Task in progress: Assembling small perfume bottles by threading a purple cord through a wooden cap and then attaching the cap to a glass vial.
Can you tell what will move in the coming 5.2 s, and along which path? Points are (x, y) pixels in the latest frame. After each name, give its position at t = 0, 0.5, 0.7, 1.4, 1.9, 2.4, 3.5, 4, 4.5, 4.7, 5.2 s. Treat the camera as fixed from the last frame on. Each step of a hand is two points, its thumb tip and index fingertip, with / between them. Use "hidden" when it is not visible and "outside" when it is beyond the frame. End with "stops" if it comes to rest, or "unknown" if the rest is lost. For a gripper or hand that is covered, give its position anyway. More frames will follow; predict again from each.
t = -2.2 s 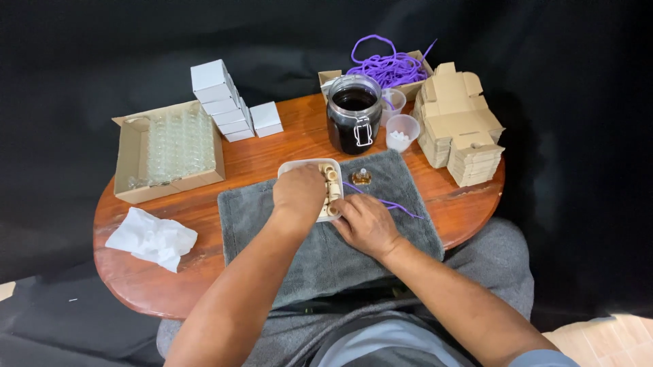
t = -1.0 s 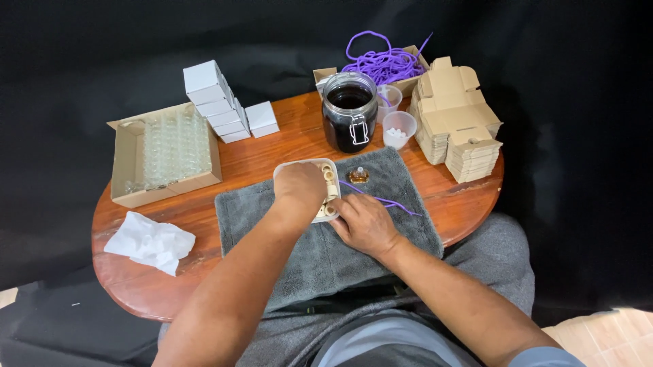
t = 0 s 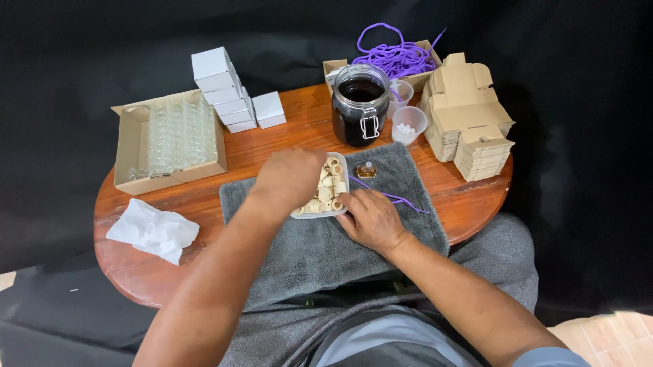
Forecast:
clear plastic tub of wooden caps: (320, 187) (320, 187) (320, 187) (320, 187) (320, 187) (320, 187) (322, 182) (322, 183) (318, 183) (316, 183) (269, 150)
left hand: (311, 170)/(315, 170) (314, 174)/(317, 181) (309, 172)/(314, 180) (308, 173)/(314, 182) (308, 168)/(312, 178) (310, 169)/(313, 178) (310, 170)/(311, 176) (311, 172)/(312, 178) (306, 164)/(309, 157) (306, 173)/(307, 167) (251, 141)/(252, 139)

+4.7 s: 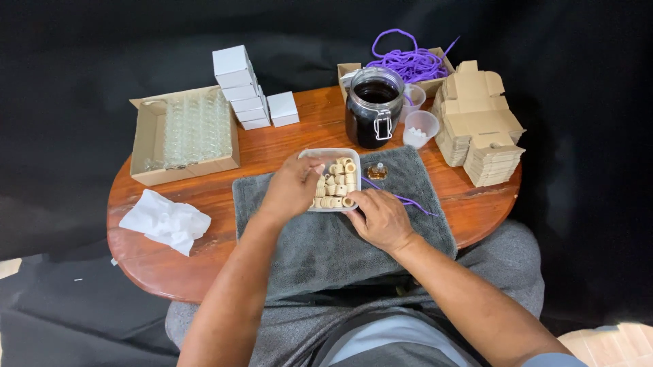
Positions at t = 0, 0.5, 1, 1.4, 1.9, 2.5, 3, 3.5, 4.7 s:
clear plastic tub of wooden caps: (330, 180) (283, 148) (277, 147) (272, 148) (277, 162) stops
purple cord: (403, 199) (403, 199) (403, 199) (403, 199) (403, 199) (403, 199) (403, 199) (409, 202) (375, 184)
left hand: (319, 171)/(321, 165) (266, 137)/(267, 136) (262, 136)/(260, 134) (257, 137)/(254, 135) (260, 148)/(257, 151) (264, 150)/(259, 147) (262, 146)/(262, 144) (399, 207)/(404, 198) (403, 209)/(408, 203)
right hand: (345, 209)/(348, 196) (344, 210)/(347, 189) (344, 209)/(345, 190) (347, 206)/(350, 189) (346, 207)/(350, 195) (348, 200)/(351, 194) (403, 193)/(403, 189) (423, 212)/(423, 208) (406, 188)/(400, 182)

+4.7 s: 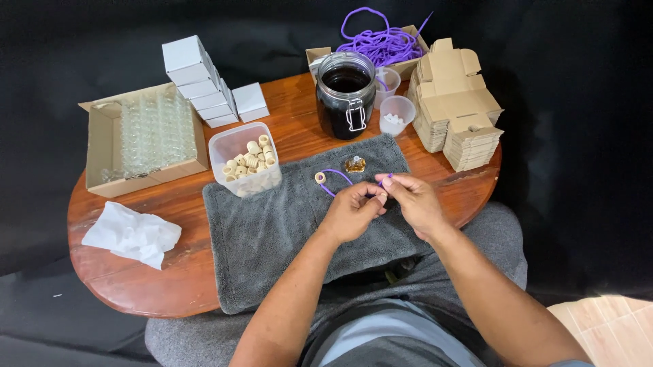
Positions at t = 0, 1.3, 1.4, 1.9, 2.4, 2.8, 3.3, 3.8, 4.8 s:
purple cord: (347, 181) (388, 197) (388, 196) (388, 197) (390, 200) (391, 201) (356, 181) (354, 181) (368, 195)
small wooden bead: (383, 195) (372, 183) (373, 183) (374, 182) (377, 186) (378, 186) (378, 190) (376, 190) (381, 184)
left hand: (381, 201)/(386, 194) (368, 184)/(375, 180) (369, 184)/(375, 180) (369, 185)/(375, 180) (374, 188)/(378, 181) (374, 189)/(379, 182) (371, 187)/(378, 184) (369, 186)/(374, 188) (369, 193)/(380, 204)
right hand: (383, 179)/(377, 173) (387, 190)/(382, 177) (385, 190)/(384, 175) (384, 188)/(384, 184) (387, 189)/(384, 188) (385, 190)/(383, 186) (382, 196)/(384, 184) (378, 193)/(378, 186) (382, 192)/(378, 185)

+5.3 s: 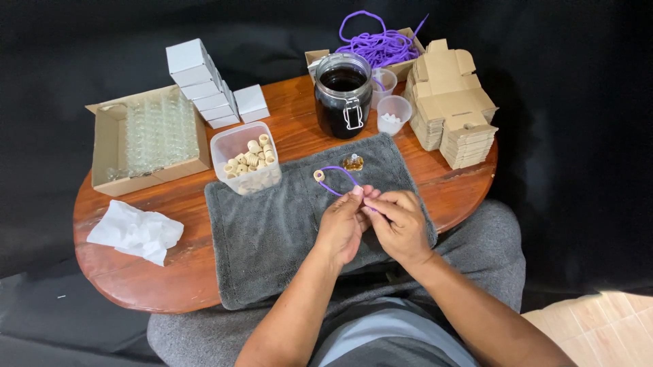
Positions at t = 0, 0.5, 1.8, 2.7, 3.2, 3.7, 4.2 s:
wooden bottle cap: (319, 175) (319, 175) (333, 174) (333, 171) (357, 173) (378, 182) (380, 180)
purple cord: (352, 185) (358, 198) (360, 216) (362, 222) (364, 249) (367, 257) (364, 258)
small wooden bead: (358, 189) (348, 180) (342, 176) (341, 176) (350, 182) (361, 189) (373, 197)
left hand: (358, 190)/(370, 188) (349, 182)/(360, 179) (342, 177)/(353, 175) (342, 178)/(351, 174) (361, 184)/(370, 182) (376, 198)/(378, 199) (373, 196)/(379, 196)
right hand: (369, 207)/(366, 201) (368, 217)/(365, 212) (376, 248)/(373, 244) (379, 265)/(378, 259) (392, 217)/(389, 194) (378, 185)/(374, 170) (378, 181)/(372, 169)

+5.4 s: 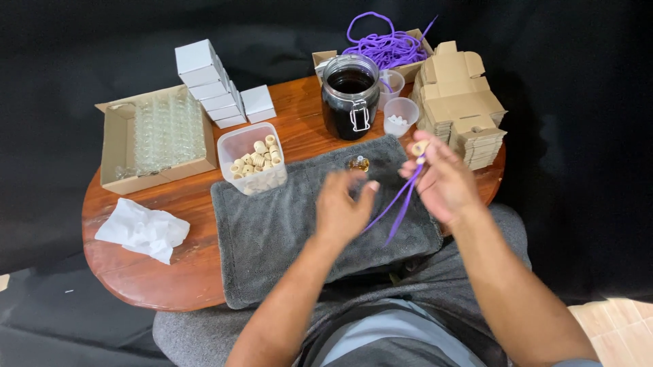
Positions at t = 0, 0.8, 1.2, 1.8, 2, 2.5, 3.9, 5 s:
wooden bottle cap: (419, 148) (368, 152) (369, 152) (382, 160) (377, 160) (367, 151) (367, 160) (369, 161)
purple cord: (402, 199) (396, 199) (393, 202) (395, 208) (393, 209) (391, 201) (397, 201) (399, 202)
small glass vial of amber perfume: (358, 164) (361, 169) (360, 171) (355, 178) (356, 181) (358, 176) (363, 174) (364, 178)
left hand: (373, 185)/(365, 174) (363, 178)/(362, 171) (365, 179)/(368, 168) (354, 161)/(360, 174) (356, 162)/(362, 175) (350, 158)/(369, 166) (368, 174)/(367, 168) (377, 183)/(364, 171)
right hand: (427, 150)/(416, 134) (372, 152)/(361, 140) (374, 149)/(366, 136) (387, 161)/(380, 149) (381, 161)/(375, 149) (371, 150)/(362, 140) (370, 160)/(360, 148) (369, 165)/(360, 153)

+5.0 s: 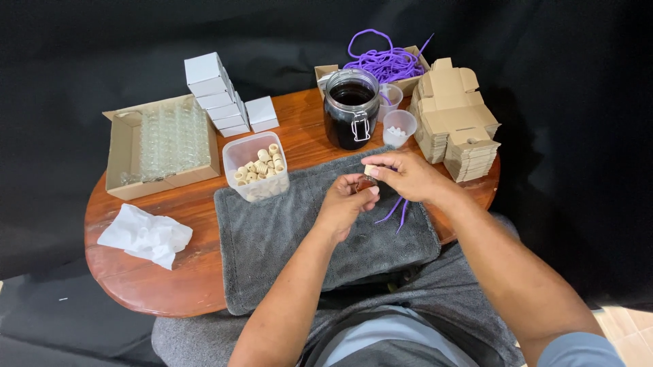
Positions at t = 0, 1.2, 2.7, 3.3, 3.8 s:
wooden bottle cap: (370, 169) (368, 171) (365, 175) (361, 174) (353, 174)
small glass vial of amber perfume: (365, 186) (368, 187) (367, 190) (358, 185) (351, 185)
left hand: (378, 190)/(366, 179) (372, 186)/(367, 180) (369, 191)/(369, 184) (370, 188)/(357, 180) (360, 188)/(348, 175)

